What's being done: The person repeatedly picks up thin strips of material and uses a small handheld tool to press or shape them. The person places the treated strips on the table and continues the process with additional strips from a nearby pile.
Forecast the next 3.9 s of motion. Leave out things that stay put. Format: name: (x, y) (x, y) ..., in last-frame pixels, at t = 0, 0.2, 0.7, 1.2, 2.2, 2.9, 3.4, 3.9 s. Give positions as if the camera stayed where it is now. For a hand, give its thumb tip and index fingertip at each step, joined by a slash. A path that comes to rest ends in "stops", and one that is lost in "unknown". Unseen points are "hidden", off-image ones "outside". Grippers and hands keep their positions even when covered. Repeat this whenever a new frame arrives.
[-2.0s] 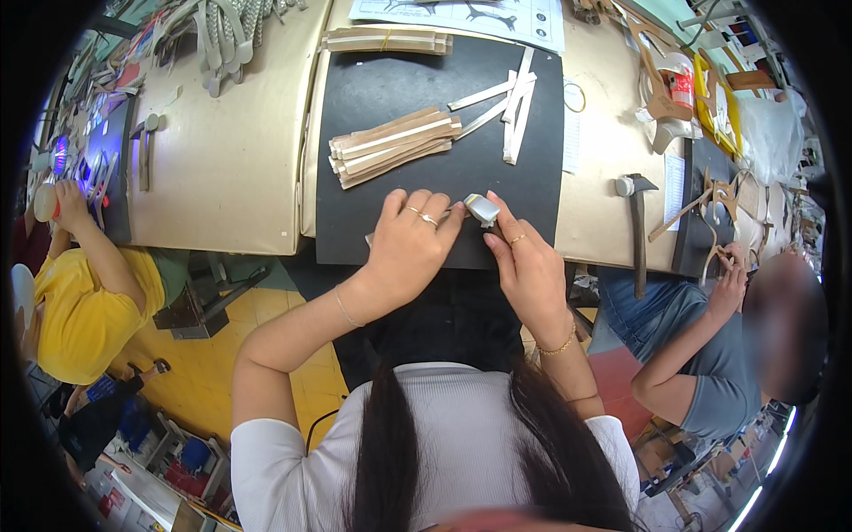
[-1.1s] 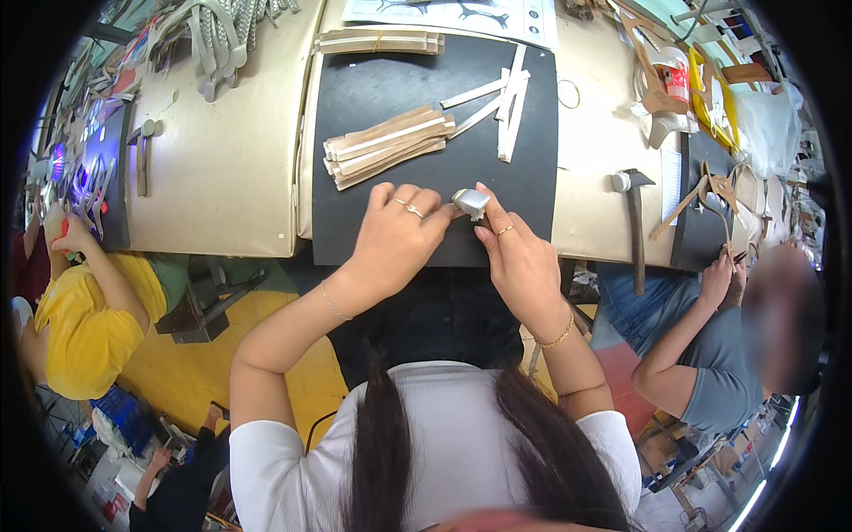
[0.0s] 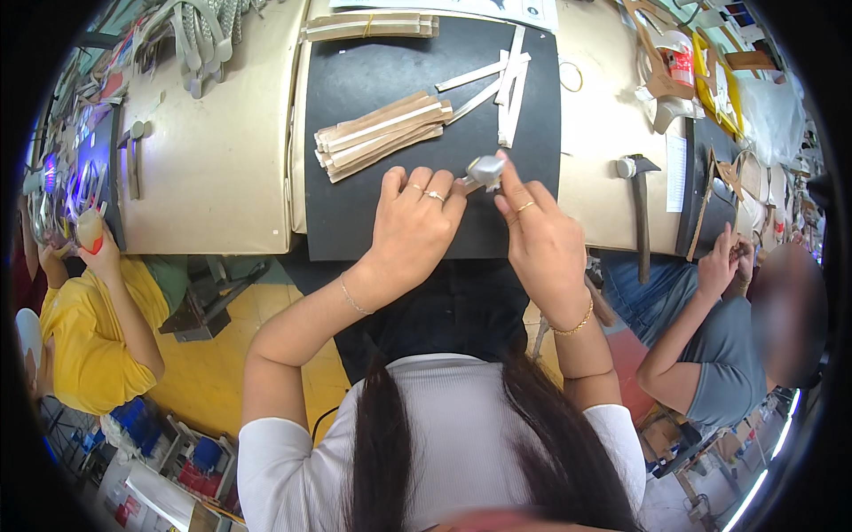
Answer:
small hammer with silver head and yellow band: (487, 173) (479, 180) (476, 182) (475, 183) (450, 201) (445, 203) (435, 212) (436, 218)
left hand: (451, 201)/(459, 185) (449, 200)/(454, 186) (441, 203)/(447, 192) (436, 207)/(438, 198) (420, 217)/(429, 207) (408, 232)/(417, 218) (406, 233)/(412, 217) (403, 236)/(407, 225)
right hand: (497, 201)/(498, 152) (491, 207)/(493, 158) (489, 211)/(485, 162) (486, 214)/(484, 165) (466, 226)/(457, 178) (461, 234)/(448, 184) (454, 236)/(440, 189) (451, 243)/(433, 195)

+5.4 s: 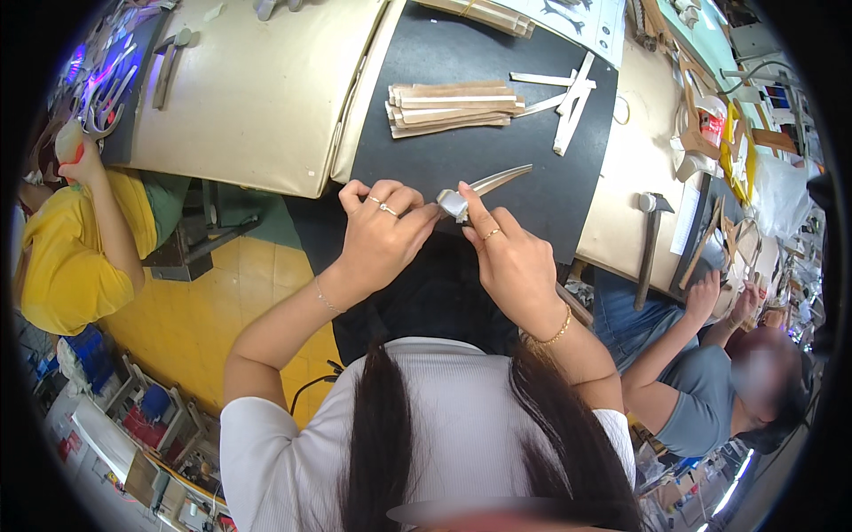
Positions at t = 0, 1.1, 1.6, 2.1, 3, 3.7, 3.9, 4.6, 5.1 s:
small hammer with silver head and yellow band: (454, 205) (501, 206) (577, 226) (533, 215) (535, 209) (525, 198) (534, 200) (526, 193) (527, 191)
thin tan and white strip: (483, 185) (483, 184) (479, 194) (463, 192) (459, 207) (460, 201) (461, 200) (464, 197) (466, 192)
left hand: (428, 220)/(430, 213) (420, 210)/(430, 200) (468, 194)/(465, 174) (484, 199)/(488, 178) (481, 211)/(498, 198) (484, 211)/(499, 197) (483, 211)/(499, 197) (495, 204)/(502, 193) (494, 201)/(500, 191)
right hand: (470, 232)/(462, 182) (497, 232)/(504, 178) (567, 247)/(581, 213) (530, 239)/(544, 197) (530, 231)/(546, 190) (525, 225)/(539, 181) stops

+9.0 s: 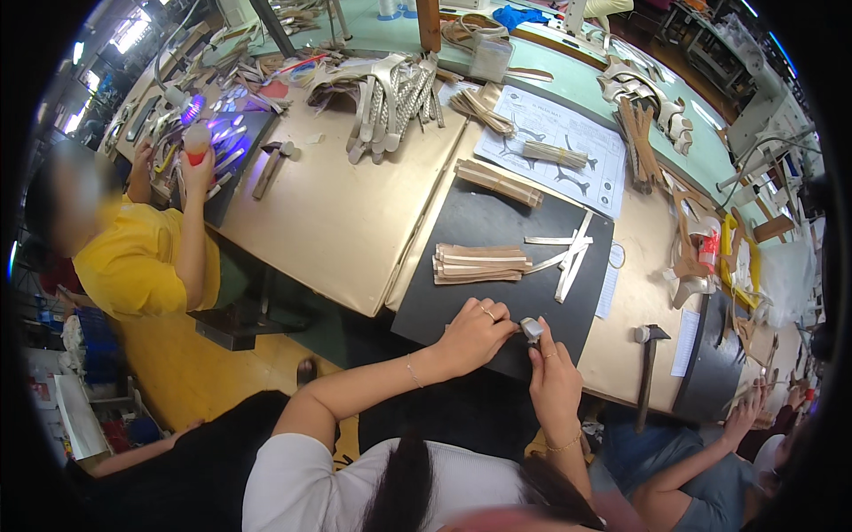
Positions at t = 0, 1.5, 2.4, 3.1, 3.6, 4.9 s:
left hand: (510, 336)/(513, 330) (504, 332)/(511, 324) (504, 334)/(513, 326) (493, 336)/(505, 326) (492, 335)/(498, 327) (480, 340)/(493, 332)

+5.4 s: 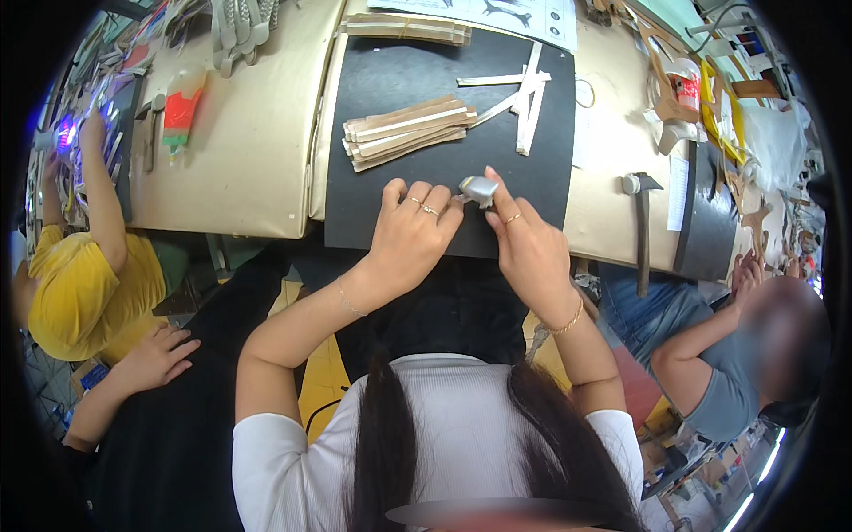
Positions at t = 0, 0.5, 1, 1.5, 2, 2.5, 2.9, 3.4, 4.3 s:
small hammer with silver head and yellow band: (479, 192) (484, 188) (483, 184) (477, 190) (470, 199) (471, 206) (454, 204) (453, 198) (454, 212)
left hand: (442, 218)/(454, 201) (441, 212)/(451, 199) (438, 217)/(450, 199) (435, 216)/(442, 206) (433, 218)/(445, 207) (427, 222)/(436, 211) (424, 217)/(429, 208) (421, 223)/(425, 215) (415, 230)/(419, 221)
right hand: (494, 216)/(495, 164) (493, 216)/(492, 165) (492, 214)/(493, 161) (489, 221)/(485, 168) (478, 224)/(476, 171) (475, 227)/(466, 173) (475, 232)/(461, 180) (468, 228)/(458, 174) (460, 238)/(449, 184)

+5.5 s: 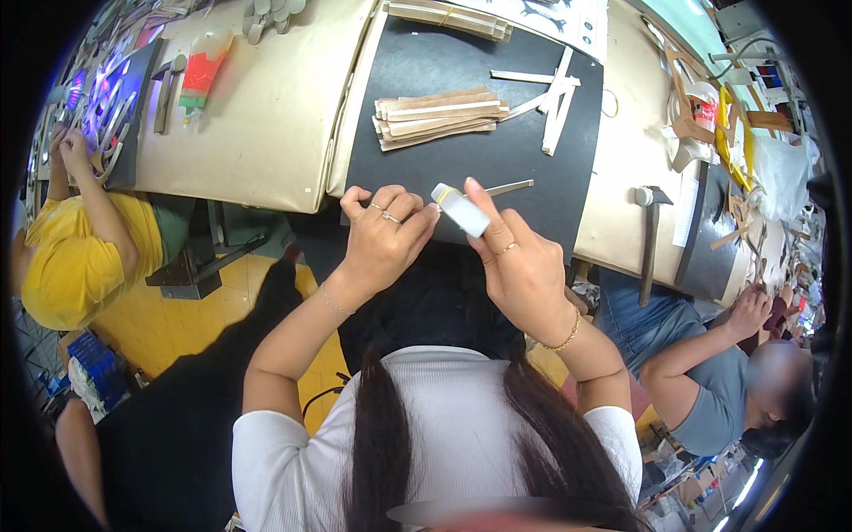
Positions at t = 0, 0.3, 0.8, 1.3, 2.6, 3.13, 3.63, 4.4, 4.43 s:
small hammer with silver head and yellow band: (461, 211) (451, 206) (451, 207) (452, 207) (578, 199) (563, 197) (557, 197) stops
thin tan and white strip: (483, 194) (481, 192) (482, 193) (483, 194) (486, 162) (559, 111) (588, 105) stops
left hand: (429, 221)/(431, 213) (428, 223)/(430, 215) (424, 229)/(431, 214) (426, 238)/(431, 217) (460, 195)/(462, 188) (519, 156)/(515, 119) (447, 107)/(438, 90) (451, 147)/(456, 136) (448, 157)/(454, 144)
right hand: (468, 237)/(460, 183) (467, 233)/(456, 182) (469, 232)/(456, 179) (469, 236)/(460, 182) (572, 215)/(566, 191) (556, 215)/(557, 185) (552, 214)/(544, 195) (547, 216)/(539, 206) (548, 217)/(539, 207)

